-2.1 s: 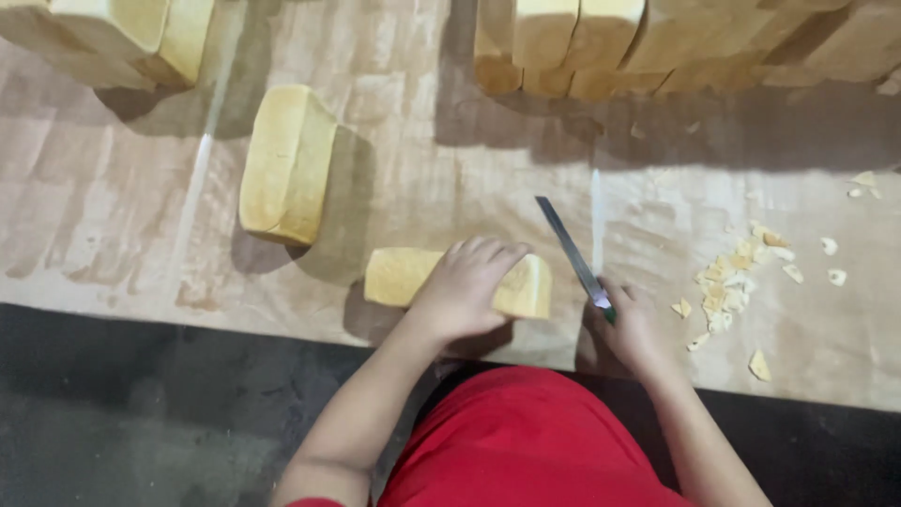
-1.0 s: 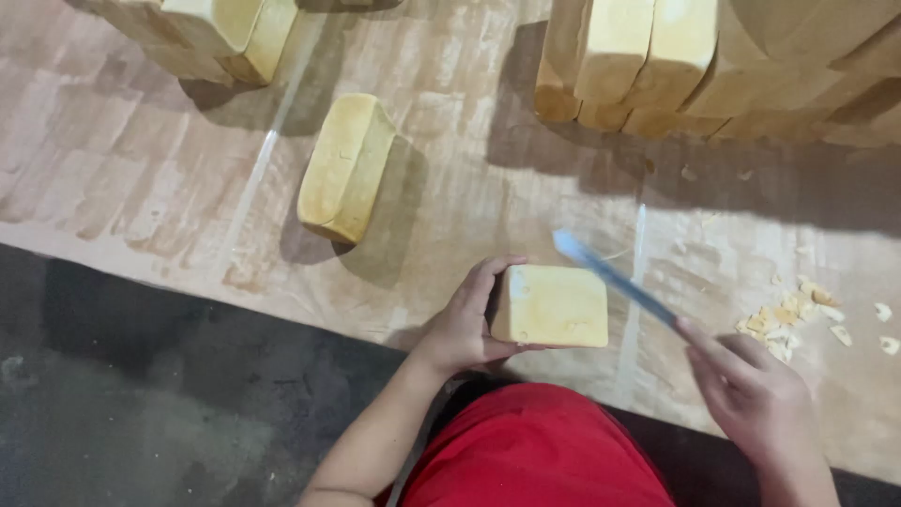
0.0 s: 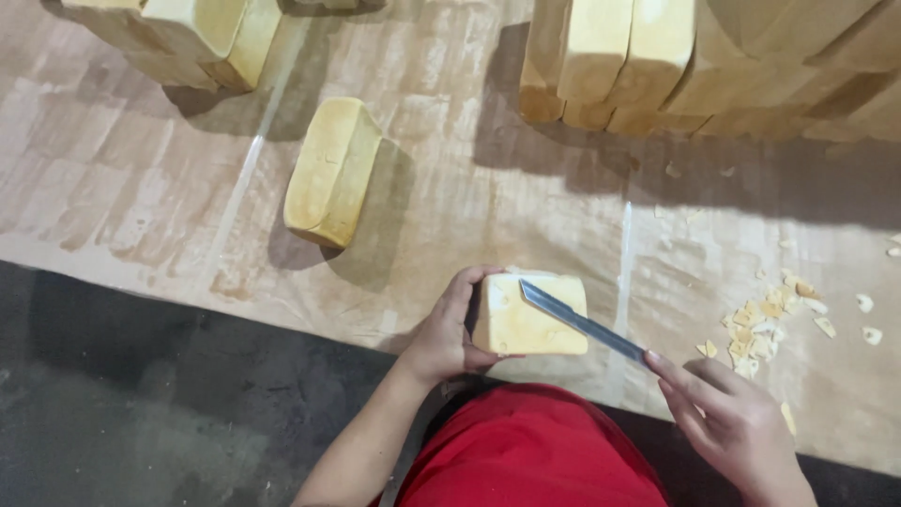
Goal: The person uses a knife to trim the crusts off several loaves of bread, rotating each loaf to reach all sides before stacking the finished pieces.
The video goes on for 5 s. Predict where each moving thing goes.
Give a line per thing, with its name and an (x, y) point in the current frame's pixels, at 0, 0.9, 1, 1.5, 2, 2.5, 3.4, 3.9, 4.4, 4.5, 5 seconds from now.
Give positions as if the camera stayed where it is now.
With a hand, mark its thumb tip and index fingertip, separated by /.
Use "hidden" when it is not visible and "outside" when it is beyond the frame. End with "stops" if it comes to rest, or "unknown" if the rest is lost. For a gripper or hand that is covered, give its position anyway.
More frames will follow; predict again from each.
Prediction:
green-handled bread knife: (619, 344) (575, 337) (584, 344) (737, 300) (666, 246) (621, 359) (631, 345) (762, 332) (623, 338) (620, 340) (668, 361)
pale bread loaf: (532, 314) (557, 275) (560, 279) (536, 264) (581, 318) (580, 312) (575, 310) (529, 306) (504, 285) stops
left hand: (518, 353)/(497, 266) (552, 321)/(515, 242) (552, 320)/(514, 242) (528, 305)/(488, 218) (541, 378)/(531, 246) (560, 366)/(553, 263) (551, 365)/(545, 266) (545, 314)/(561, 234) (546, 336)/(537, 273) (550, 338)/(539, 271) (520, 327)/(509, 309)
right hand: (654, 374)/(642, 340) (625, 380)/(606, 345) (625, 378)/(604, 343) (709, 344)/(723, 318) (647, 298)/(638, 258) (643, 382)/(631, 341) (684, 386)/(680, 354) (756, 383)/(759, 363) (656, 388)/(649, 348) (651, 388)/(645, 348) (680, 405)/(681, 380)

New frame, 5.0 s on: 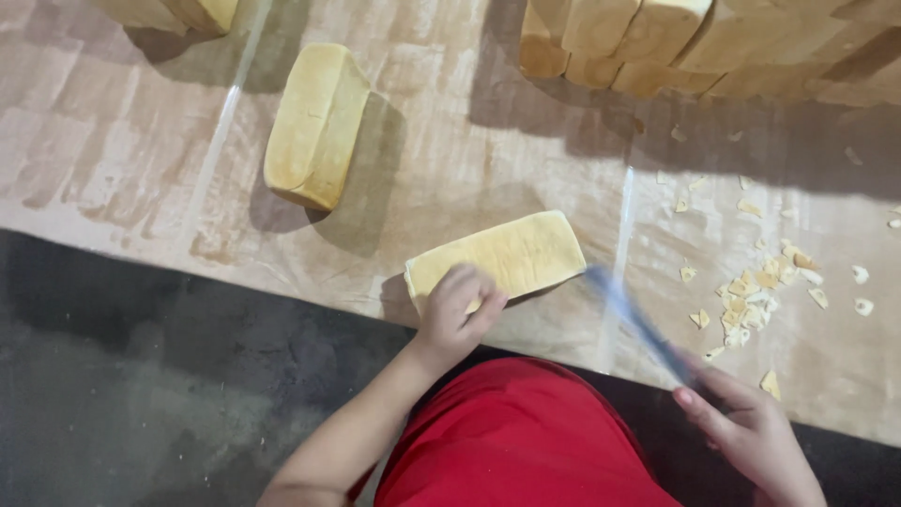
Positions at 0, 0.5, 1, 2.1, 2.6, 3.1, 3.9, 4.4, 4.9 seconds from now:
green-handled bread knife: (659, 342) (542, 157) (507, 204) (516, 254) (552, 316) (576, 269) (647, 198) (656, 237) (589, 311)
pale bread loaf: (496, 262) (442, 207) (345, 121) stops
golden bread loaf: (598, 20) (598, 20) (598, 20) (451, 235) (527, 266) (503, 258) (496, 279) (516, 285) (545, 259)
left hand: (512, 309)/(501, 290) (396, 240)/(386, 225) (396, 228)/(312, 192) (478, 302)/(515, 258) (519, 314)/(503, 229) (498, 312)/(470, 223) (442, 313)/(446, 227) (513, 339)/(544, 246) (542, 313)/(517, 222)
right hand: (669, 386)/(671, 361) (520, 195)/(527, 167) (523, 222)/(533, 188) (549, 302)/(555, 275) (601, 351)/(591, 318) (619, 315)/(616, 282) (623, 235)/(615, 219) (633, 288)/(634, 274) (629, 336)/(608, 296)

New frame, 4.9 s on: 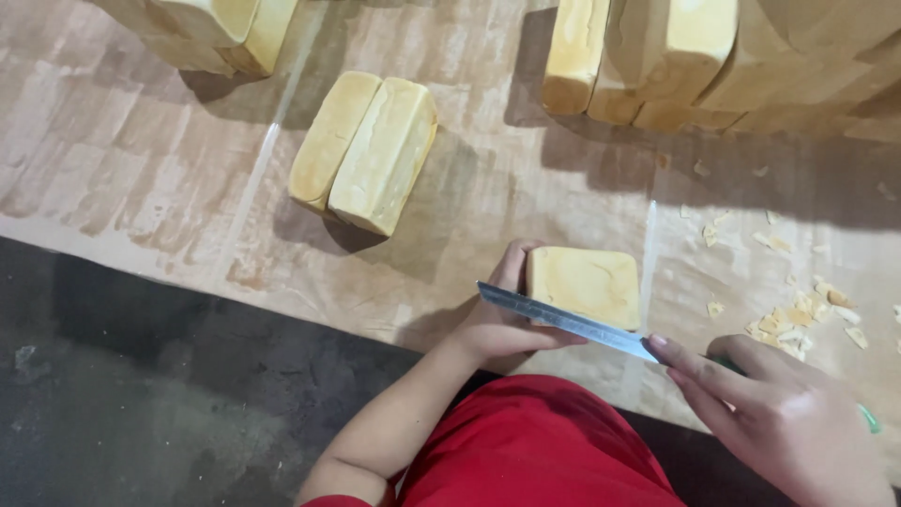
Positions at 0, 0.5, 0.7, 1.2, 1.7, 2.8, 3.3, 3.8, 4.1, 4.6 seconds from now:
green-handled bread knife: (626, 342) (624, 316) (632, 322) (620, 349) (765, 327) (640, 252) (641, 263) (655, 280) stops
golden bread loaf: (580, 290) (601, 311) (602, 318) (600, 282) (591, 280) (524, 296) (495, 268) (448, 209) (436, 165) (425, 167)
left hand: (577, 345)/(549, 252) (600, 361)/(570, 261) (605, 366)/(578, 268) (613, 332)/(571, 254) (598, 317)/(568, 236) (470, 330)/(437, 280) (461, 320)/(409, 265) (438, 252)/(428, 244) (393, 227)/(381, 214) (372, 207)/(369, 202)
right hand: (670, 369)/(646, 328) (684, 355)/(670, 323) (668, 346)/(658, 312) (676, 386)/(670, 353) (767, 380)/(778, 354) (618, 287)/(619, 284) (640, 282)/(638, 265) (520, 287)/(540, 245) (429, 219)/(469, 182) (484, 216)/(499, 174)

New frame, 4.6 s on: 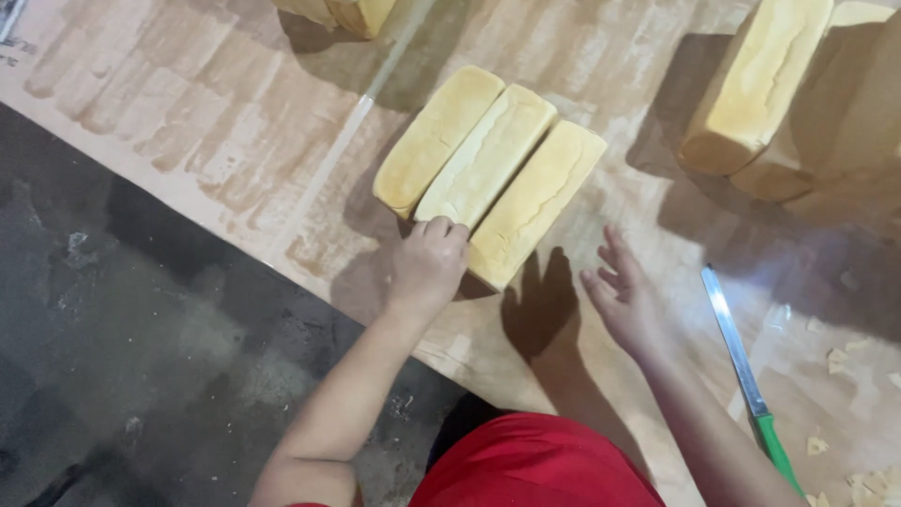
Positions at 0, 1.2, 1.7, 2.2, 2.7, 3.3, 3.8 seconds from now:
green-handled bread knife: (752, 390) (752, 390) (811, 426) outside (714, 455) (805, 427) (719, 412)
golden bread loaf: hidden (785, 203) (645, 399) (632, 409) (688, 425) (663, 408) (647, 390)
left hand: (466, 240)/(464, 236) (562, 369)/(581, 302) (610, 421)/(642, 353) (612, 467)/(611, 353) (673, 483)/(679, 375) (637, 460)/(638, 353) (627, 439)/(615, 335)
right hand: (584, 274)/(613, 228) (716, 333)/(731, 283) (784, 446)/(801, 429) (888, 463)/(894, 430) outside/(769, 482) (819, 499)/(826, 454) (774, 483)/(780, 449)

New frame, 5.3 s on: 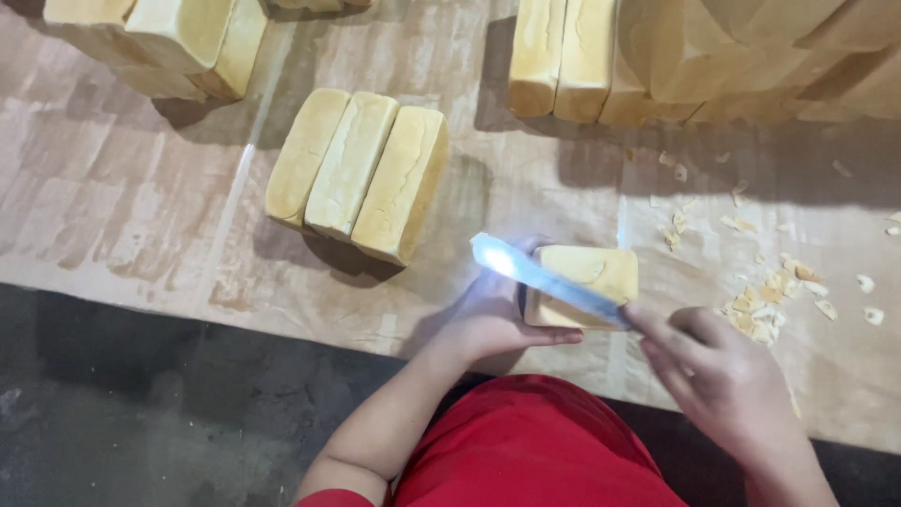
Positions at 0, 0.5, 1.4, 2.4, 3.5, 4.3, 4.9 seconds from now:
green-handled bread knife: (602, 307) (654, 322) (612, 226) (563, 207) (571, 269) (572, 260) (586, 351)
golden bread loaf: (580, 287) (581, 291) (563, 306) (424, 292) (277, 94) (277, 139) (277, 139)
golden bread loaf: (536, 54) (536, 54) (536, 54) (536, 54) outside (527, 283) (548, 305)
left hand: (577, 343)/(551, 242) (577, 344)/(543, 243) (547, 359)/(531, 260) (374, 322)/(356, 286) (316, 171)/(229, 162) (524, 337)/(495, 244) (538, 349)/(509, 264)
right hand: (650, 343)/(643, 301) (694, 346)/(685, 318) (622, 283)/(619, 258) (551, 240)/(538, 218) (513, 85)/(517, 39) (620, 319)/(614, 282) (631, 380)/(610, 346)

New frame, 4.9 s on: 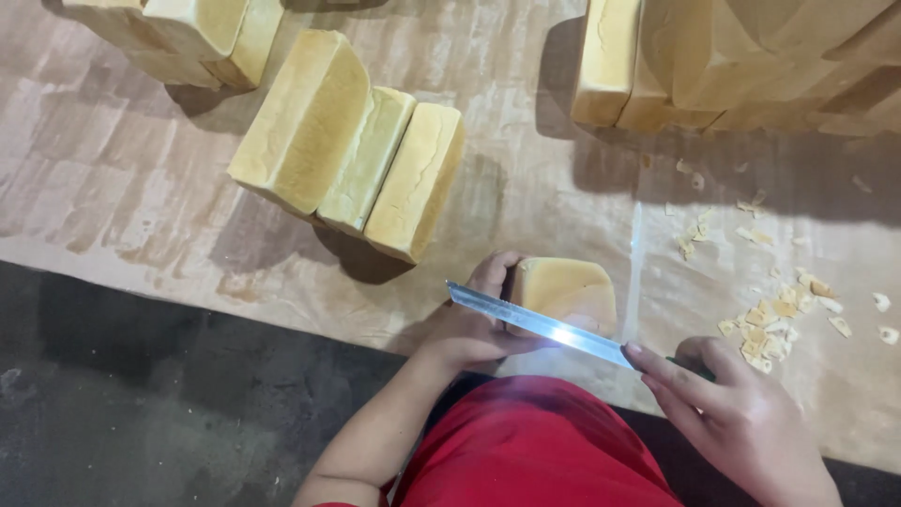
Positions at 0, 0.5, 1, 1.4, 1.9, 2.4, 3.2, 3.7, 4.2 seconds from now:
green-handled bread knife: (598, 346) (769, 290) (662, 234) (611, 315) (655, 309) (687, 297) (596, 258) (554, 345) (567, 324)
golden bread loaf: (562, 299) (542, 271) (573, 309) (583, 277) (573, 283) (507, 298) (446, 316) (441, 320) (432, 314)
left hand: (548, 342)/(522, 256) (531, 312)/(507, 228) (555, 370)/(545, 227) (584, 336)/(558, 230) (570, 335)/(545, 240) (491, 349)/(484, 253) (344, 384)/(328, 360) (445, 391)/(418, 339) (379, 368)/(374, 370)
right hand: (643, 378)/(625, 342) (716, 347)/(723, 328) (647, 308)/(641, 263) (654, 355)/(637, 316) (711, 345)/(705, 312) (676, 335)/(684, 317) (606, 289)/(605, 265) (575, 357)/(554, 334) (599, 335)/(583, 309)

